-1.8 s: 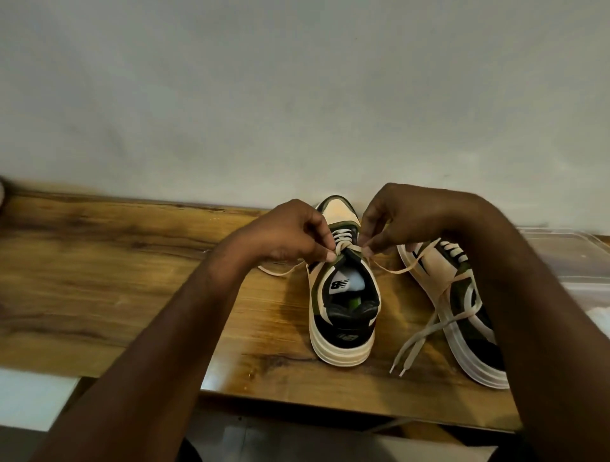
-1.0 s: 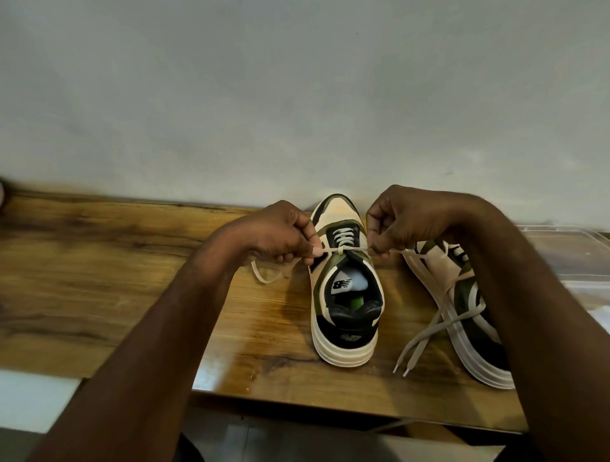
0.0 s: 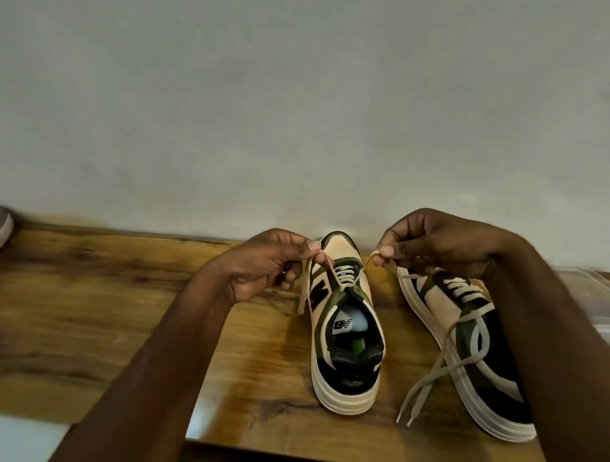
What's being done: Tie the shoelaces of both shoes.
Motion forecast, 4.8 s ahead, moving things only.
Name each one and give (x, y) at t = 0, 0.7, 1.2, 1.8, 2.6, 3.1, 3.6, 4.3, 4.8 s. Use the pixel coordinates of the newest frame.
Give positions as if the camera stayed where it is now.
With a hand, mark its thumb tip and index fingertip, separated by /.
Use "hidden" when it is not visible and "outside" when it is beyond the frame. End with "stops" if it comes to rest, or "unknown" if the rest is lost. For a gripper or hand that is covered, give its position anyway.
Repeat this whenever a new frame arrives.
beige shoelace: (345, 278) (343, 254) (344, 248) (345, 254) (344, 252) (343, 253) (343, 258) stops
left hand: (319, 248)/(327, 265) (331, 223)/(337, 236) (335, 243)/(339, 237) (344, 255)/(340, 250) (346, 250)/(338, 245) (339, 247)/(331, 245) (337, 247)/(331, 245) (333, 244)/(329, 245) (334, 248)/(328, 251)
right hand: (383, 254)/(378, 264) (359, 233)/(349, 243) (354, 246)/(347, 242) (355, 251)/(342, 247) (353, 245)/(351, 238) (348, 265)/(344, 254) (352, 261)/(345, 264) (329, 261)/(341, 246) (345, 253)/(351, 247)

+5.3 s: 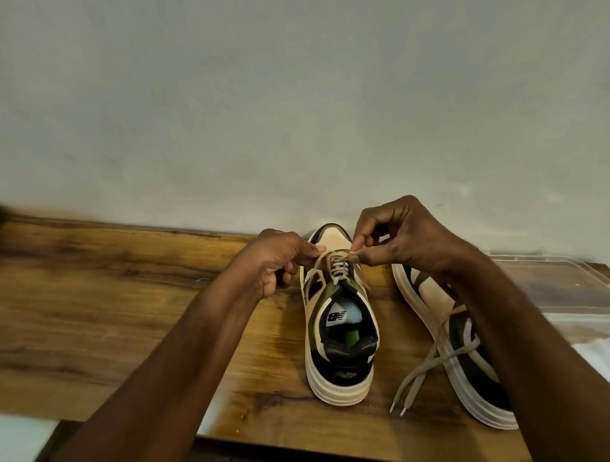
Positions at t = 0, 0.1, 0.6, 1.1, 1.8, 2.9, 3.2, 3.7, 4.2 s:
cream, green and black sneaker: (457, 340) (457, 340) (457, 340) (457, 340) (457, 340) (497, 340) (483, 337) (421, 328) (409, 325)
beige shoelace: (336, 258) (337, 263) (340, 278) (338, 280) (339, 287) (353, 321) stops
beige shoelace: (448, 351) (448, 351) (448, 351) (448, 351) (448, 351) (538, 339) (527, 336) (470, 305) (461, 287)
left hand: (320, 252)/(318, 254) (315, 256)/(316, 258) (302, 265)/(302, 268) (302, 267)/(300, 271) (306, 274)/(300, 274) (483, 361)/(434, 308) (450, 347)/(408, 313) (432, 316)/(395, 298) (398, 286)/(396, 284)
right hand: (351, 257)/(354, 249) (361, 260)/(363, 251) (392, 303)/(388, 297) (380, 288)/(379, 278) (382, 299)/(380, 289) (494, 320)/(486, 295) (483, 315)/(478, 294) (419, 299)/(425, 284) (428, 278)/(429, 266)

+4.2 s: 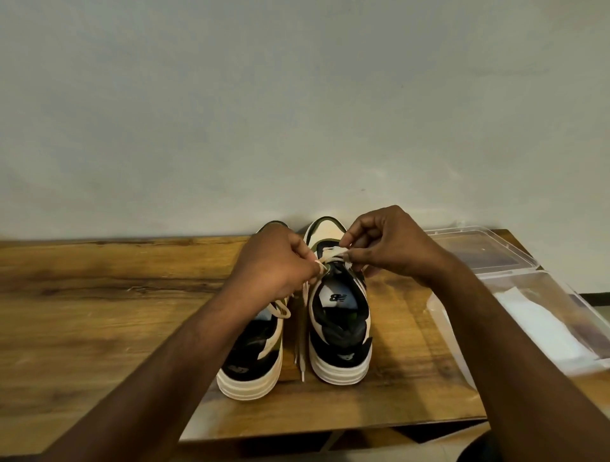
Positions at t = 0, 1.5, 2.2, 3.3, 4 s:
beige shoelace: (331, 257) (330, 257) (331, 237) (327, 220) (323, 203)
left hand: (320, 268)/(316, 266) (331, 255)/(321, 261) (324, 234)/(315, 233) (324, 214)/(310, 202) (324, 193)/(302, 181)
right hand: (347, 257)/(347, 246) (339, 272)/(339, 268) (346, 226)/(343, 224) (346, 195)/(341, 196) (345, 171)/(339, 165)

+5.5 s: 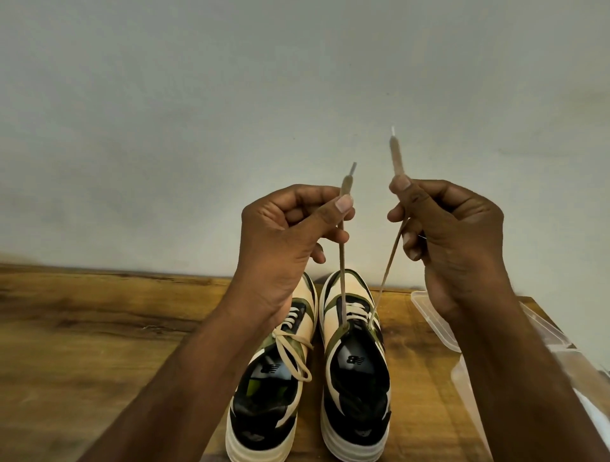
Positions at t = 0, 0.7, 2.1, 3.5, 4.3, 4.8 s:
beige shoelace: (364, 252) (355, 228) (360, 226) (370, 234) (361, 281) (356, 315)
left hand: (341, 204)/(340, 202) (353, 222)/(348, 205) (349, 215)/(346, 213) (320, 217)/(314, 220) (278, 240)/(273, 243) (250, 256)/(247, 266)
right hand: (404, 186)/(398, 191) (367, 218)/(357, 214) (372, 216)/(373, 210) (428, 213)/(431, 211) (436, 246)/(444, 247) (450, 297)/(450, 300)

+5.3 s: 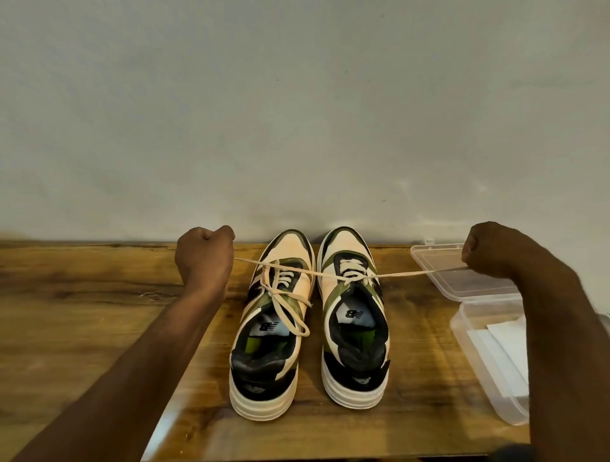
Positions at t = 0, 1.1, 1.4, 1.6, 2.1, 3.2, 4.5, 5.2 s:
beige shoelace: (353, 278) (357, 281) (358, 280) (357, 280) (354, 283) (356, 261) (358, 255) (354, 254)
left hand: (231, 233)/(221, 247) (347, 280)/(344, 276) (343, 277)/(341, 278) (339, 276)/(337, 278) (331, 278)/(322, 287) (333, 238)/(339, 249) (358, 259)/(350, 249) (350, 256)/(343, 250)
right hand: (473, 257)/(474, 261) (364, 290)/(372, 291) (375, 288)/(375, 284) (379, 288)/(375, 283) (382, 296)/(383, 294) (370, 260)/(362, 261) (364, 252)/(355, 245) (356, 243)/(354, 241)

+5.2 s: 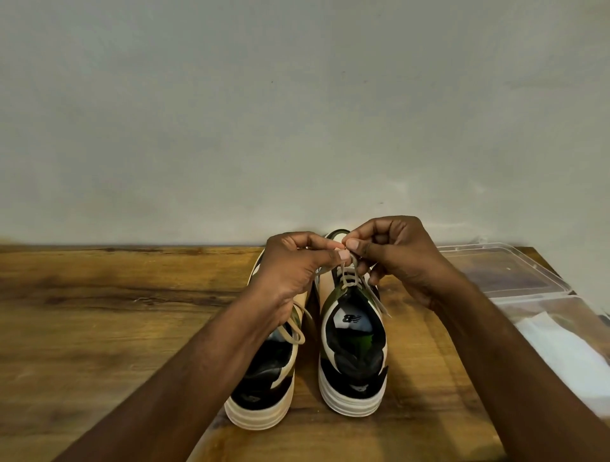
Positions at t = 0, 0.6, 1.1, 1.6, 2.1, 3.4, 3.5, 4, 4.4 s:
beige shoelace: (349, 258) (344, 261) (348, 265) (345, 265) (343, 268) (350, 286) (351, 285) (346, 280) (346, 280)
left hand: (344, 260)/(338, 254) (341, 258)/(334, 250) (341, 257)/(344, 251) (339, 255)/(339, 251) (336, 253)/(335, 253) (313, 273)/(316, 270) (310, 272)/(313, 264) (266, 281)/(249, 246) (286, 345)/(257, 282)
right hand: (351, 246)/(349, 244) (345, 264)/(343, 253) (353, 262)/(347, 269) (346, 266)/(342, 253) (345, 267)/(346, 258) (386, 320)/(382, 311) (382, 313)/(380, 304) (351, 304)/(363, 274) (348, 321)/(364, 289)

